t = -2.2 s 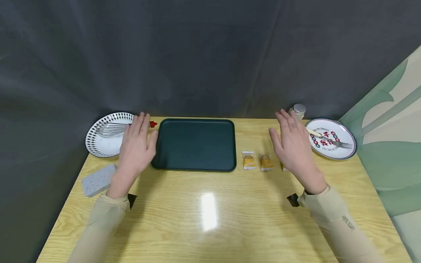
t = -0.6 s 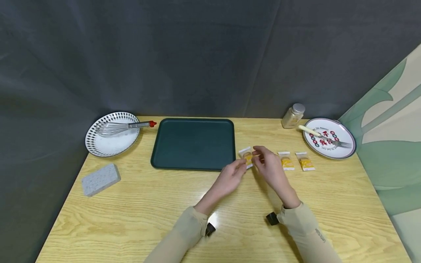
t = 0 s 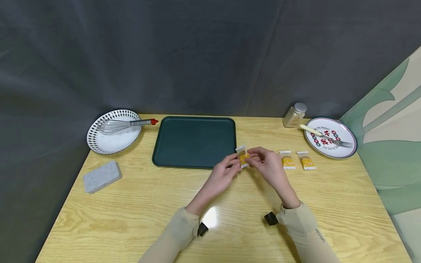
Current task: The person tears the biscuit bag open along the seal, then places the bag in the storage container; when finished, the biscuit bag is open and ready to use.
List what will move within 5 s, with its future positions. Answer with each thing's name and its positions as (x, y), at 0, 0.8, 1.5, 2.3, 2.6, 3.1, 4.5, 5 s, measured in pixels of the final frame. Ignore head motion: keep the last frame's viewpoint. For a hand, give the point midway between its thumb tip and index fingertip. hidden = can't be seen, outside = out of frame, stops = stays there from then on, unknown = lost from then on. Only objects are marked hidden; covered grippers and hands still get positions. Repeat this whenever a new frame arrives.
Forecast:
small yellow biscuit packet: (243, 157) (232, 167) (229, 174) (228, 175) (227, 177) (227, 178) (224, 172) (223, 168)
left hand: (242, 158) (234, 156) (232, 161) (233, 162) (235, 164) (233, 165) (231, 159) (230, 157)
right hand: (251, 156) (240, 167) (235, 162) (234, 163) (236, 165) (236, 165) (231, 167) (228, 169)

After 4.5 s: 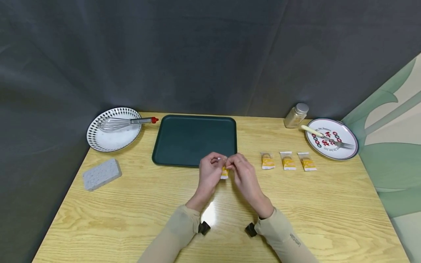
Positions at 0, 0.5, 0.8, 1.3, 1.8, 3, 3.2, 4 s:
small yellow biscuit packet: (224, 172) (223, 168) (222, 166) (222, 165) (220, 165) (223, 157) stops
left hand: (231, 159) (230, 157) (229, 157) (227, 156) (227, 154) (221, 156) stops
right hand: (231, 167) (229, 169) (228, 172) (227, 176) (230, 163) (234, 155) stops

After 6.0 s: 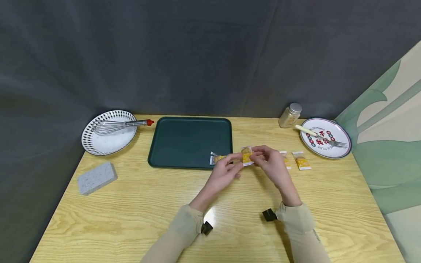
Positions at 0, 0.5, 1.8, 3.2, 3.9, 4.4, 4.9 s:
small yellow biscuit packet: (247, 156) (234, 163) (226, 167) (224, 169) (223, 170) (222, 167) (221, 165)
left hand: (247, 159) (235, 153) (230, 156) (231, 158) (229, 158) (229, 154) (229, 153)
right hand: (256, 153) (241, 160) (233, 157) (232, 158) (230, 158) (229, 158) (228, 161)

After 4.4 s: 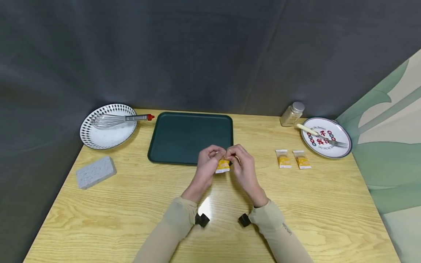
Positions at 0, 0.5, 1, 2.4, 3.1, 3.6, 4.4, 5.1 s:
small yellow biscuit packet: (223, 165) (222, 163) (221, 160) (220, 137) (221, 142) stops
left hand: (231, 152) (230, 151) (228, 150) (217, 136) (217, 141) (216, 141) (216, 143) (235, 144)
right hand: (231, 156) (230, 159) (228, 165) (232, 138) (232, 141) (232, 139) (232, 139) (267, 141)

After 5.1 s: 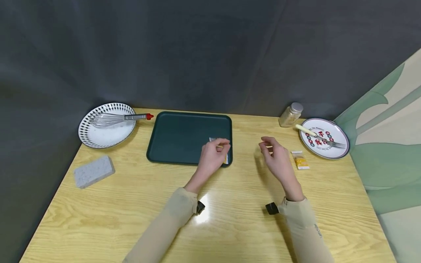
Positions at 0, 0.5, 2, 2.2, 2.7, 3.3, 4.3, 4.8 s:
small yellow biscuit packet: (282, 159) (282, 159) (262, 155) (254, 157) (243, 163) (236, 166) (231, 168) (229, 167)
left hand: (234, 144) (259, 154) (261, 157) (252, 156) (245, 154) (242, 155) (239, 155) (236, 155)
right hand: (266, 141) (291, 148) (270, 155) (263, 159) (251, 164) (246, 156) (242, 157) (238, 156)

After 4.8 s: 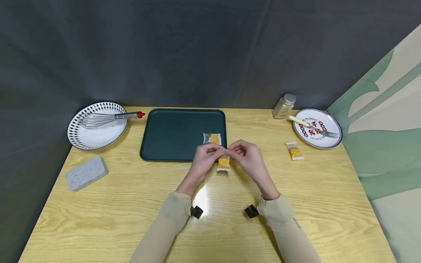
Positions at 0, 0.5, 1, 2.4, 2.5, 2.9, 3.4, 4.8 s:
small yellow biscuit packet: (224, 163) (225, 165) (221, 163) (210, 154) (209, 153) (199, 142) (191, 135) (184, 129)
left hand: (230, 150) (232, 153) (226, 149) (210, 142) (207, 143) (196, 139) (187, 134) (204, 132)
right hand: (232, 152) (233, 153) (228, 152) (222, 138) (220, 139) (210, 139) (202, 131) (236, 123)

